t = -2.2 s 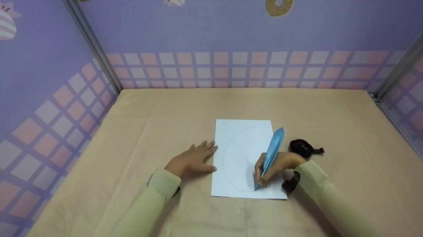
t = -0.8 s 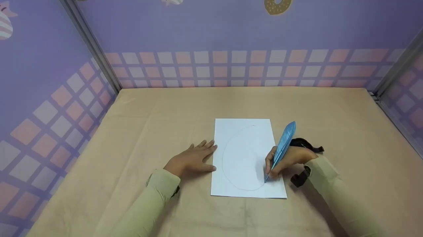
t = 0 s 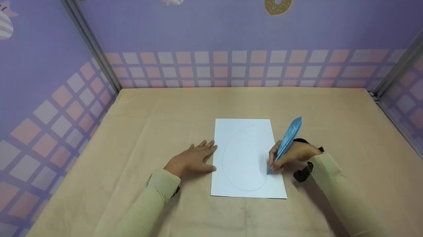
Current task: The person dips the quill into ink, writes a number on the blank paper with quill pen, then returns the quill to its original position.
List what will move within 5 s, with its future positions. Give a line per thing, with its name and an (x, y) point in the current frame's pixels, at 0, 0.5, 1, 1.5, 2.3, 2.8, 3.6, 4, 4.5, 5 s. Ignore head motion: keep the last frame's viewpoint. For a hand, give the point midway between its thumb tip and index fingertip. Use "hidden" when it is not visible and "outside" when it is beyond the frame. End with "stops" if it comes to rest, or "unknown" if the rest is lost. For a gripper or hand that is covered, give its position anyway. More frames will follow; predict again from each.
blue feather quill pen: (286, 144) (287, 141) (287, 138) (286, 136) (283, 134) (281, 133) (276, 133) (272, 133) (270, 134) (267, 133)
right hand: (270, 166) (269, 161) (268, 157) (265, 154) (262, 151) (259, 149) (252, 147) (249, 146) (246, 146) (244, 145)

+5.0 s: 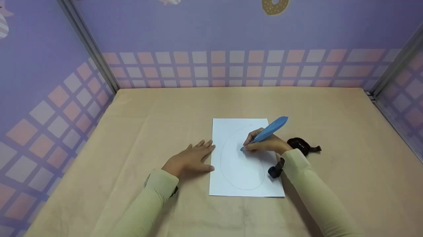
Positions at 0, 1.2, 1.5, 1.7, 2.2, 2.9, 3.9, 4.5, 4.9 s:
blue feather quill pen: (265, 133) (256, 134) (254, 135) (252, 136) (248, 137) (245, 139) (244, 140) (245, 141) (250, 140)
right hand: (242, 145) (234, 146) (231, 147) (230, 148) (227, 149) (224, 151) (223, 154) (223, 154) (227, 151)

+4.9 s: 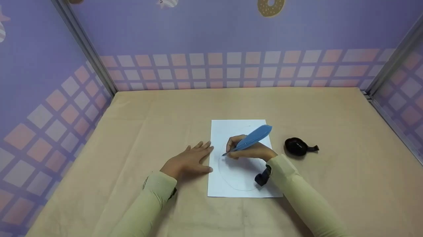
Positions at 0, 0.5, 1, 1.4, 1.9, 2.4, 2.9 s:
blue feather quill pen: (248, 141) (263, 138) (291, 137) (314, 138) (333, 146) (329, 155) (327, 167)
right hand: (226, 152) (238, 149) (260, 141) (281, 137) (304, 140) (305, 145) (311, 148)

